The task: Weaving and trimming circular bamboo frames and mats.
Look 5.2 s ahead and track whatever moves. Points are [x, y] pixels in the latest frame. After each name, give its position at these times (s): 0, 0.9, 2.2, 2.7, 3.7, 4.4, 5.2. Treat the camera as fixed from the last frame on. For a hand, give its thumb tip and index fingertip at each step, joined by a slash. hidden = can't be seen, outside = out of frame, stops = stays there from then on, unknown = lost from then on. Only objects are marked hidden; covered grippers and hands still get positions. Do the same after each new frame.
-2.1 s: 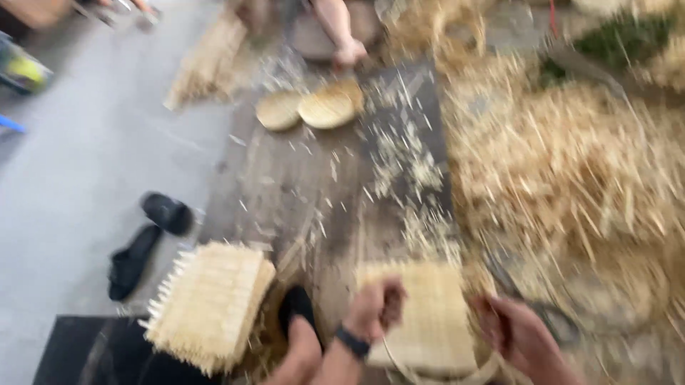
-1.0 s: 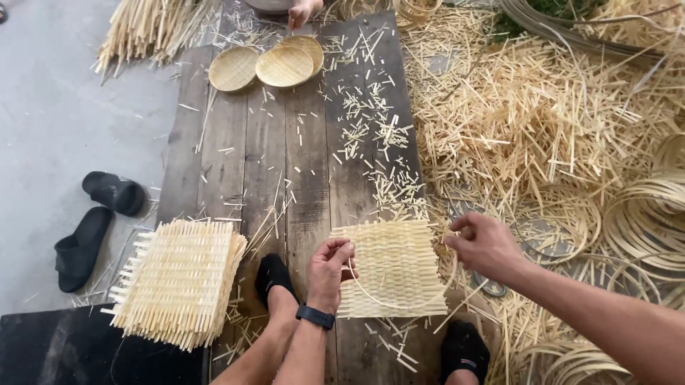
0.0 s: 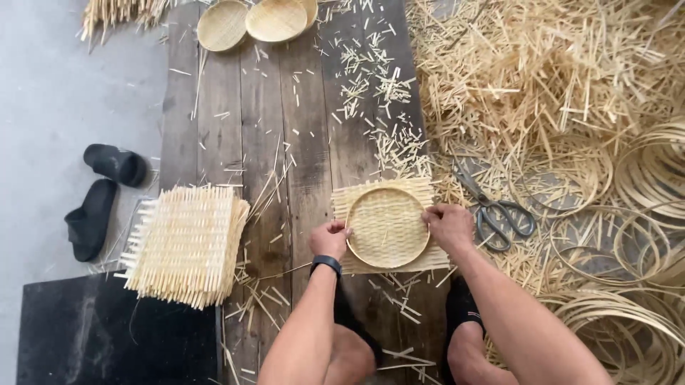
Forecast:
thin bamboo hoop: [387, 228] [389, 233] [400, 237] [398, 236] [405, 216] hidden hidden
woven bamboo mat: [387, 228] [387, 228] [401, 235] [400, 232] [405, 216] [405, 219] [407, 235]
large metal scissors: [491, 210] [491, 210] [491, 210] [491, 210] [491, 210] [493, 220] [468, 223]
round wooden mold: hidden hidden hidden hidden [401, 220] [398, 218] [406, 232]
left hand: [349, 230]/[345, 226] [351, 233]/[347, 228] [385, 202]/[383, 198] [382, 195]/[384, 196] [389, 229]/[387, 219] [421, 232]/[396, 191] [423, 252]/[401, 205]
right hand: [424, 217]/[429, 213] [428, 223]/[433, 218] [391, 279]/[392, 291] [393, 252]/[396, 253] [523, 220]/[541, 234] [500, 244]/[507, 230] [480, 228]/[491, 223]

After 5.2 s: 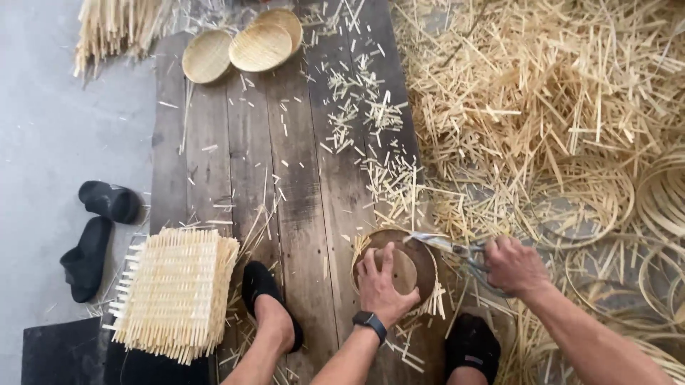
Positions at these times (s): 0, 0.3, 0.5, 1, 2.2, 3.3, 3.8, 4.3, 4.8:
large metal scissors: [467, 252] [455, 247] [461, 250] [461, 251] [453, 267] [462, 254] [460, 250] [458, 253] [452, 253]
left hand: [415, 289]/[389, 241] [408, 299]/[404, 247] [412, 292]/[409, 248] [418, 289]/[397, 241] [424, 288]/[389, 244] [405, 307]/[408, 253] [417, 296]/[393, 245] [414, 295]/[399, 246] [405, 315]/[413, 262]
right hand: [480, 258]/[493, 250] [472, 253]/[490, 246] [468, 256]/[487, 246] [473, 259]/[490, 246] [465, 277]/[487, 266] [481, 258]/[490, 252] [476, 256]/[488, 246] [463, 263]/[484, 248] [465, 263]/[481, 248]

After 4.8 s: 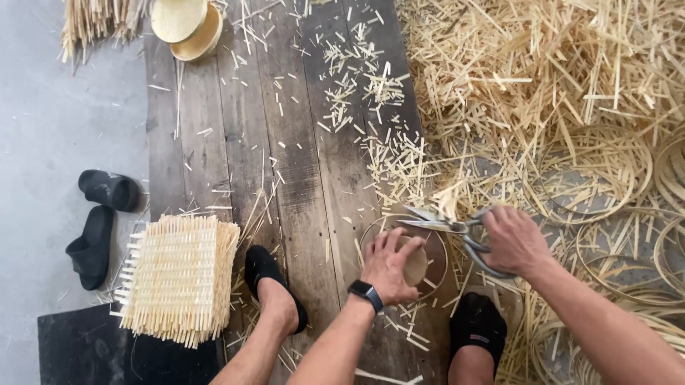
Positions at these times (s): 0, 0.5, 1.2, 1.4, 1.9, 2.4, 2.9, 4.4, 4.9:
thin bamboo hoop: hidden hidden hidden hidden hidden hidden hidden [387, 250] [342, 171]
woven bamboo mat: hidden hidden hidden hidden hidden hidden hidden [387, 250] [342, 171]
large metal scissors: [460, 229] [481, 222] [480, 235] [470, 241] [500, 213] [521, 219] stops
round wooden mold: [404, 258] [406, 259] [401, 260] [406, 264] [408, 264] [410, 268] [413, 266] [446, 251] [446, 250]
left hand: [412, 294]/[419, 240] [412, 285]/[410, 234] [421, 280]/[393, 231] [423, 285]/[403, 233] [393, 226]/[388, 219] [403, 224]/[403, 224] [375, 260]/[372, 259] [348, 231]/[369, 244] [326, 211]/[329, 212]
right hand: [475, 238]/[491, 222] [489, 241]/[512, 225] [490, 254]/[507, 234] [483, 255]/[498, 236] [490, 245]/[509, 236] [442, 251]/[445, 252] [454, 264]/[454, 264] [461, 241]/[455, 235] unknown

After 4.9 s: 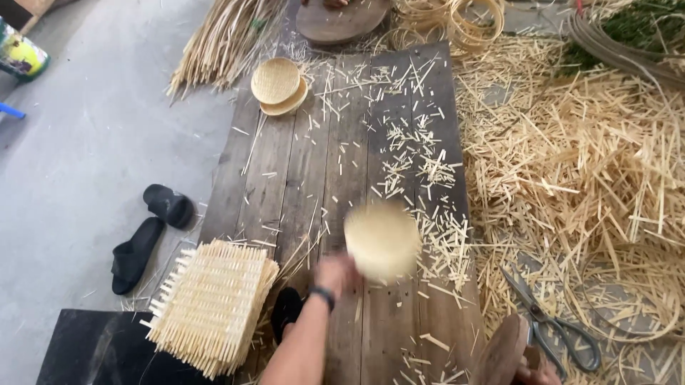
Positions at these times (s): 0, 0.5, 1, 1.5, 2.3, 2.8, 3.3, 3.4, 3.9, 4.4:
thin bamboo hoop: [382, 242] [348, 65] stops
woven bamboo mat: [382, 242] [348, 65] stops
round wooden mold: [463, 345] [460, 345] [415, 326] [424, 325] hidden hidden hidden hidden hidden hidden
woven bamboo mat: [210, 306] [210, 306] [206, 300] [180, 253] [406, 344] [428, 331] [444, 329] stops
thin bamboo hoop: hidden hidden hidden hidden hidden hidden hidden [628, 283] [498, 334] hidden
left hand: [355, 274]/[356, 276] [430, 336]/[423, 340] [250, 301]/[227, 286] [185, 252]/[184, 245] [362, 334]/[353, 331] [366, 326]/[363, 325] [372, 292]/[355, 277] [437, 304]/[429, 285] [476, 315]/[480, 315] [448, 282]/[474, 291]

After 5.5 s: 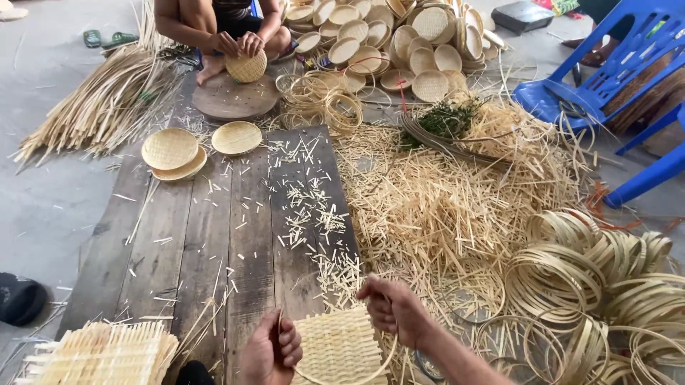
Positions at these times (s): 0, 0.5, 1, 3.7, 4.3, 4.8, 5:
woven bamboo mat: [337, 348] [337, 348] [337, 348] [349, 292] [338, 325] [341, 355] [371, 312]
thin bamboo hoop: [342, 348] [328, 352] [326, 367] [347, 320] [339, 351] [336, 360] [353, 319]
left hand: [273, 310]/[280, 331] [269, 337]/[278, 333] [286, 372]/[281, 370] [324, 303]/[327, 305] [324, 308]/[326, 313] [335, 327]/[327, 317] [344, 336]/[343, 316]
right hand: [371, 279]/[363, 301] [364, 323]/[365, 320] [362, 348]/[365, 345] [331, 332]/[333, 324] [336, 308]/[345, 316] [465, 321]/[472, 321] [470, 347]/[476, 355]

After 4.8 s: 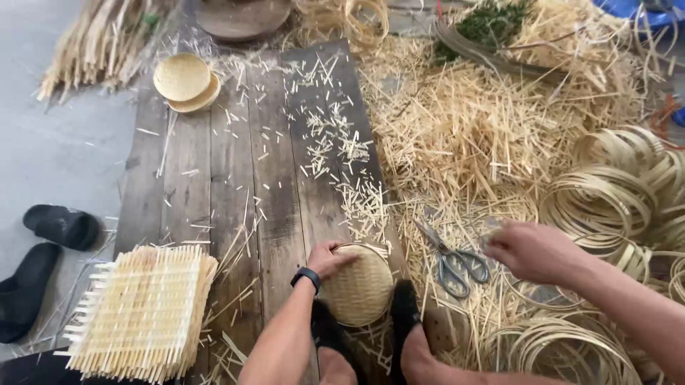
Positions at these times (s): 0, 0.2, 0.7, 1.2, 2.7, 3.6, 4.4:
large metal scissors: [451, 260] [451, 260] [442, 260] [435, 276] [424, 268] stops
round wooden mold: hidden [369, 255] [354, 267] [365, 277] [366, 271] [368, 275] [364, 280]
woven bamboo mat: [358, 284] [372, 249] [353, 266] [363, 276] [363, 268] [365, 270] [362, 276]
thin bamboo hoop: [358, 284] [371, 250] hidden hidden hidden hidden hidden
left hand: [356, 256]/[349, 247] [363, 266]/[362, 247] [379, 271]/[356, 233] [379, 309]/[388, 272] [387, 284]/[360, 245] [388, 294]/[368, 248] [374, 315]/[385, 267]
right hand: [486, 254]/[493, 254] [489, 277]/[494, 284] [454, 284]/[460, 267] [434, 286]/[448, 278] [436, 281]/[445, 262] [442, 275]/[448, 275] [433, 267]/[444, 270]

